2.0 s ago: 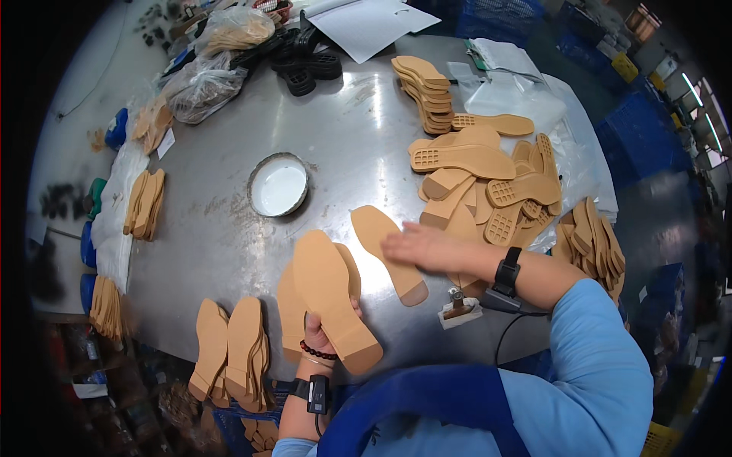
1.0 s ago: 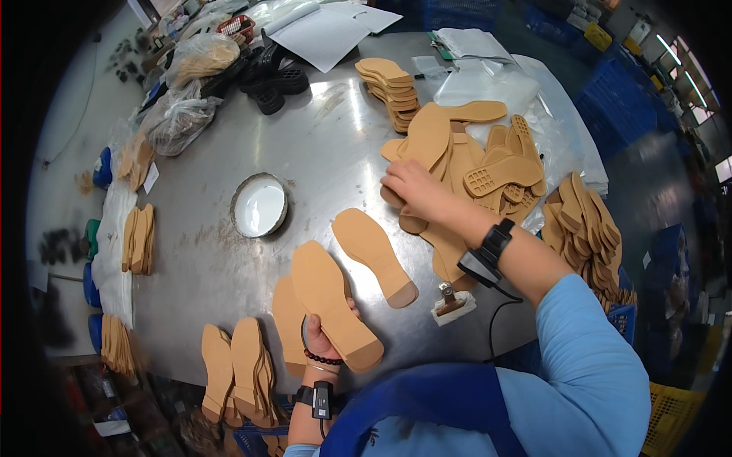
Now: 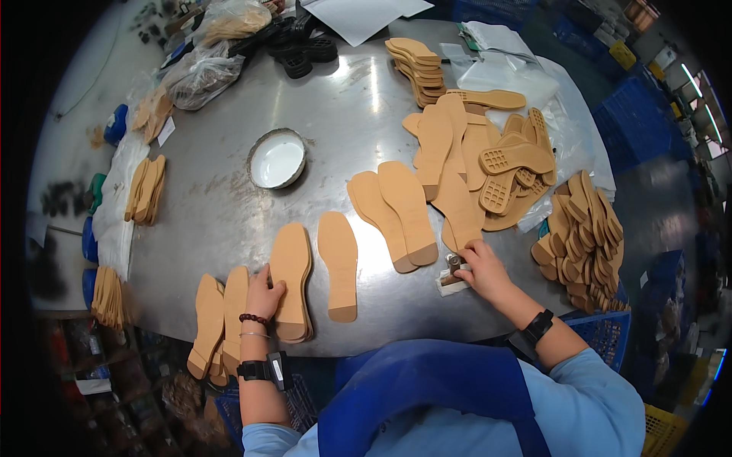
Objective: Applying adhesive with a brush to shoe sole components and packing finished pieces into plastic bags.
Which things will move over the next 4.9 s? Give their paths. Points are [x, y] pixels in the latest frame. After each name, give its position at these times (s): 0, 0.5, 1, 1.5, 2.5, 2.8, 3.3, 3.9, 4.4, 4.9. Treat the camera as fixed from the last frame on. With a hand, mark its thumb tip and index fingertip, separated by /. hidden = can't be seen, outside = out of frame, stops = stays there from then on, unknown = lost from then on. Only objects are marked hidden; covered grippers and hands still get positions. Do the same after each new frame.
metal clip brush with white pad: [454, 278] [470, 284] [391, 180] [373, 157] [365, 161] [384, 222] [379, 169] [450, 229] [430, 250] [461, 274]
tan shoe sole: [375, 217] [375, 217] [375, 217] [375, 217] [366, 220] [369, 227] [359, 215] [367, 217] [323, 240] [321, 250]
tan shoe sole: [407, 211] [404, 206] [395, 220] [393, 215] [386, 216] [386, 216] [386, 216] [386, 216] [386, 216] [377, 225]
left hand: [275, 284]/[266, 262] [427, 271]/[435, 243] [416, 281]/[421, 264] [413, 284]/[417, 268] [413, 278]/[407, 260] [410, 284]/[380, 255] [415, 264]/[396, 228] [410, 268]/[401, 255] [382, 289]/[369, 268] [392, 284]/[396, 261]
right hand: [459, 273]/[461, 252] [468, 284]/[472, 266] [399, 189]/[397, 180] [380, 159]/[378, 148] [372, 162]/[370, 153] [400, 228]/[395, 220] [390, 170]/[389, 159] [453, 228]/[457, 218] [435, 253]/[436, 241] [462, 279]/[463, 267]

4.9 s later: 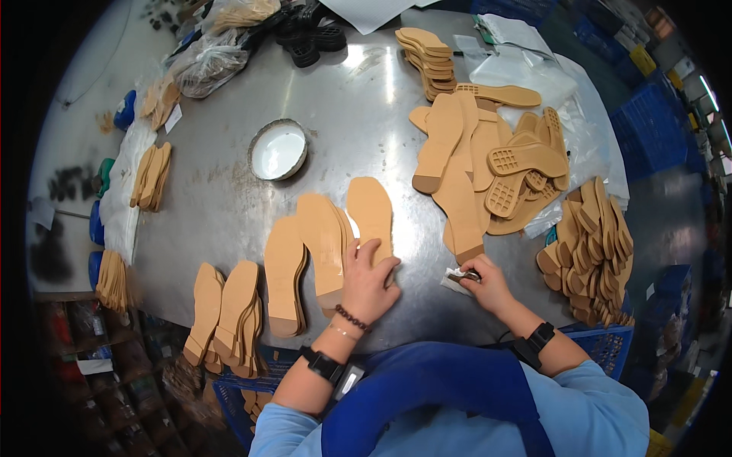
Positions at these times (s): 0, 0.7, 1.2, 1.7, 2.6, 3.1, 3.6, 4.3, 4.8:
metal clip brush with white pad: [460, 280] [507, 288] [520, 284] [520, 284] [429, 285] [410, 242] [410, 239] [516, 245] [516, 210]
tan shoe sole: [438, 142] [441, 135] [410, 186] [401, 220] [389, 272] [388, 271] [380, 276] [351, 252] [298, 250]
tan shoe sole: [527, 160] [527, 160] [528, 162] [514, 172] stops
tan shoe sole: [460, 211] [460, 211] [460, 211] [456, 207] [432, 274] [432, 274] [430, 272] hidden hidden
left hand: [389, 284]/[394, 261] [443, 157]/[419, 133] [407, 200]/[411, 183] [372, 213]/[412, 208] [393, 297]/[361, 259] [391, 291]/[368, 258] [370, 276]/[383, 270] [346, 256]/[307, 215] [435, 156]/[414, 145]
right hand: [463, 282]/[464, 270] [497, 288]/[504, 271] [519, 155]/[508, 143] [457, 265]/[464, 236] [432, 281]/[440, 272] [415, 236]/[414, 226] [409, 236]/[411, 231] [515, 241]/[522, 233] [516, 197]/[519, 187]

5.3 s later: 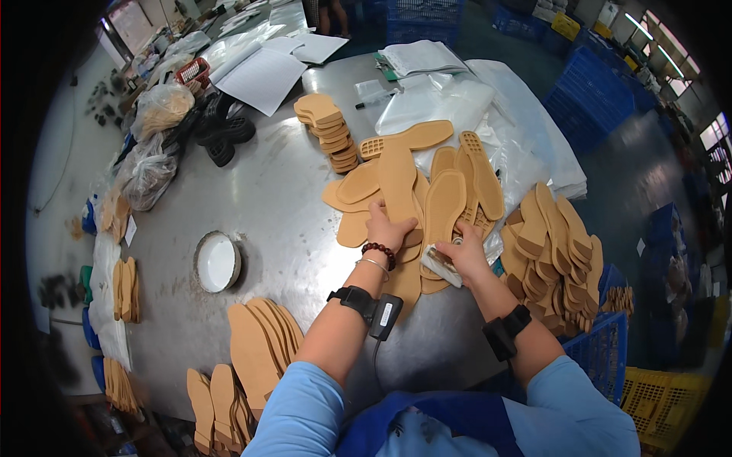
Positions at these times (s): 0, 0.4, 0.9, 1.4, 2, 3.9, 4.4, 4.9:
metal clip brush with white pad: [441, 265] [434, 357] [465, 339] [358, 328] [421, 347] [420, 379] [328, 342] [367, 331]
tan shoe sole: [444, 211] [406, 351] [412, 349] [412, 349] [412, 349] [389, 340] [399, 345] [399, 345]
tan shoe sole: [397, 186] [373, 311] [370, 321] [373, 316] [365, 324] [341, 319] [341, 338] [341, 338]
left hand: [415, 220]/[386, 205] [368, 349]/[358, 334] [360, 352]/[360, 335] [370, 355]/[364, 335] [363, 358]/[360, 337] [338, 332]/[338, 308] [310, 342]/[310, 333] [338, 355]/[319, 336]
right hand: [439, 241]/[455, 227] [426, 341]/[426, 333] [461, 316]/[471, 304] [373, 328]/[369, 324] [424, 337]/[430, 331] [404, 354]/[409, 339] [344, 339]/[339, 335] [374, 327]/[372, 322]

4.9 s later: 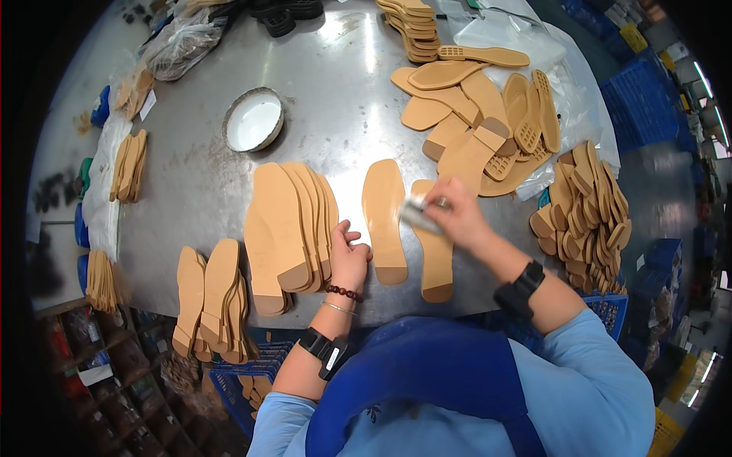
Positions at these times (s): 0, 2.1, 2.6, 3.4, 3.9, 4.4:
metal clip brush with white pad: [420, 215] [498, 256] [512, 259] stops
tan shoe sole: [385, 219] [408, 169] [419, 178] hidden hidden hidden
tan shoe sole: [470, 159] [470, 159] [470, 159] [470, 153] [406, 145] [458, 134]
tan shoe sole: [486, 98] [486, 98] [486, 98] [486, 98] [487, 110] [438, 125]
left hand: [366, 246]/[348, 222] [396, 202]/[388, 172] [417, 205]/[408, 174] [447, 127]/[452, 124] [393, 148]/[395, 130] [435, 135]/[438, 117]
right hand: [424, 215]/[424, 207] [496, 249]/[499, 241] [439, 255]/[430, 231] [637, 247]/[641, 245] [482, 166]/[487, 126] [486, 182]/[482, 172]

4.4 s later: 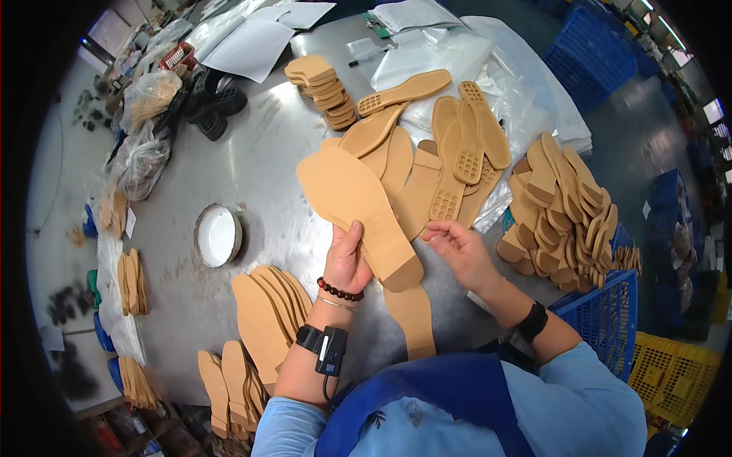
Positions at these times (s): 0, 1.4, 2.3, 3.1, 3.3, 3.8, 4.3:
tan shoe sole: [366, 226] [342, 229] [317, 277] stops
tan shoe sole: [357, 211] [352, 217] [318, 276] stops
tan shoe sole: [486, 123] [469, 121] [373, 230] [366, 216] [359, 232] [348, 306] hidden
tan shoe sole: [468, 143] [468, 143] [468, 143] [385, 218] [374, 221] [370, 305] [265, 324]
tan shoe sole: [446, 123] [446, 123] [446, 123] [449, 133] [451, 136] [424, 205] [401, 229]
left hand: [357, 221]/[362, 193] [352, 245]/[375, 212] [329, 315]/[293, 283] [340, 217]/[385, 195] [320, 221]/[382, 194] [347, 327]/[395, 305] [241, 332]/[270, 307]
right hand: [428, 241]/[425, 228] [477, 141]/[487, 124] [398, 257]/[390, 229] [435, 191]/[440, 163] [457, 169]/[460, 147] [455, 227]/[457, 213] [403, 283]/[413, 240]

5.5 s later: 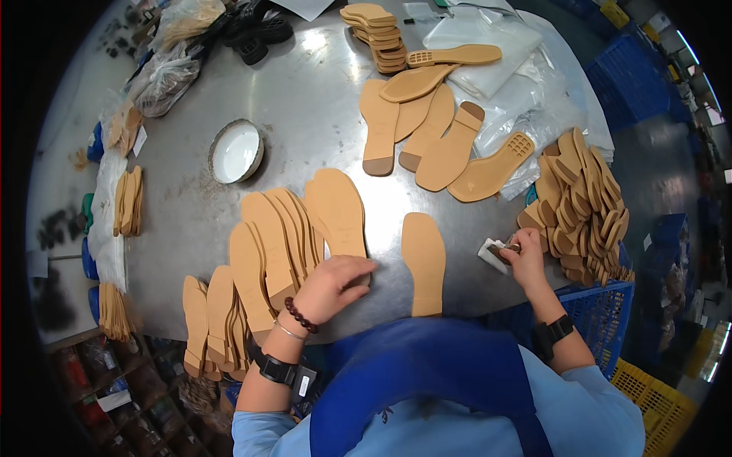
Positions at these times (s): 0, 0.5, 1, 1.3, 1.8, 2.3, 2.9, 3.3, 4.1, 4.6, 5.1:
metal clip brush with white pad: [496, 255] [335, 229] [305, 224] [389, 108] [458, 123] [476, 255] stops
tan shoe sole: [342, 223] [338, 225] [336, 223] [347, 211] [372, 174] stops
tan shoe sole: [450, 147] [450, 147] [450, 147] [450, 147] [450, 147] [445, 154] [573, 141] [623, 226] hidden hidden hidden
tan shoe sole: [492, 169] [492, 169] [492, 169] [492, 169] [492, 169] [492, 169] [492, 169] [489, 174] [409, 156] stops
tan shoe sole: [454, 55] [454, 55] [454, 55] [454, 55] [454, 55] [454, 55] [454, 55] [454, 55] [456, 56] [450, 99] [459, 121]
left hand: [364, 289]/[373, 267] [357, 296]/[368, 281] [360, 295]/[365, 285] [359, 265]/[368, 242] [433, 110]/[445, 98] [463, 140]/[463, 141] [561, 160]/[562, 160] [487, 181]/[487, 139] [367, 179]/[381, 154] [388, 166]/[390, 160] [412, 156]/[406, 146]
right hand: [503, 253]/[514, 246] [353, 229]/[342, 225] [323, 215]/[320, 211] [397, 117]/[405, 111] [465, 132]/[464, 124] [472, 250]/[482, 238] [559, 192]/[576, 167] [628, 242]/[633, 234] [441, 63]/[434, 56] [459, 121]/[449, 119] [435, 153]/[460, 131]

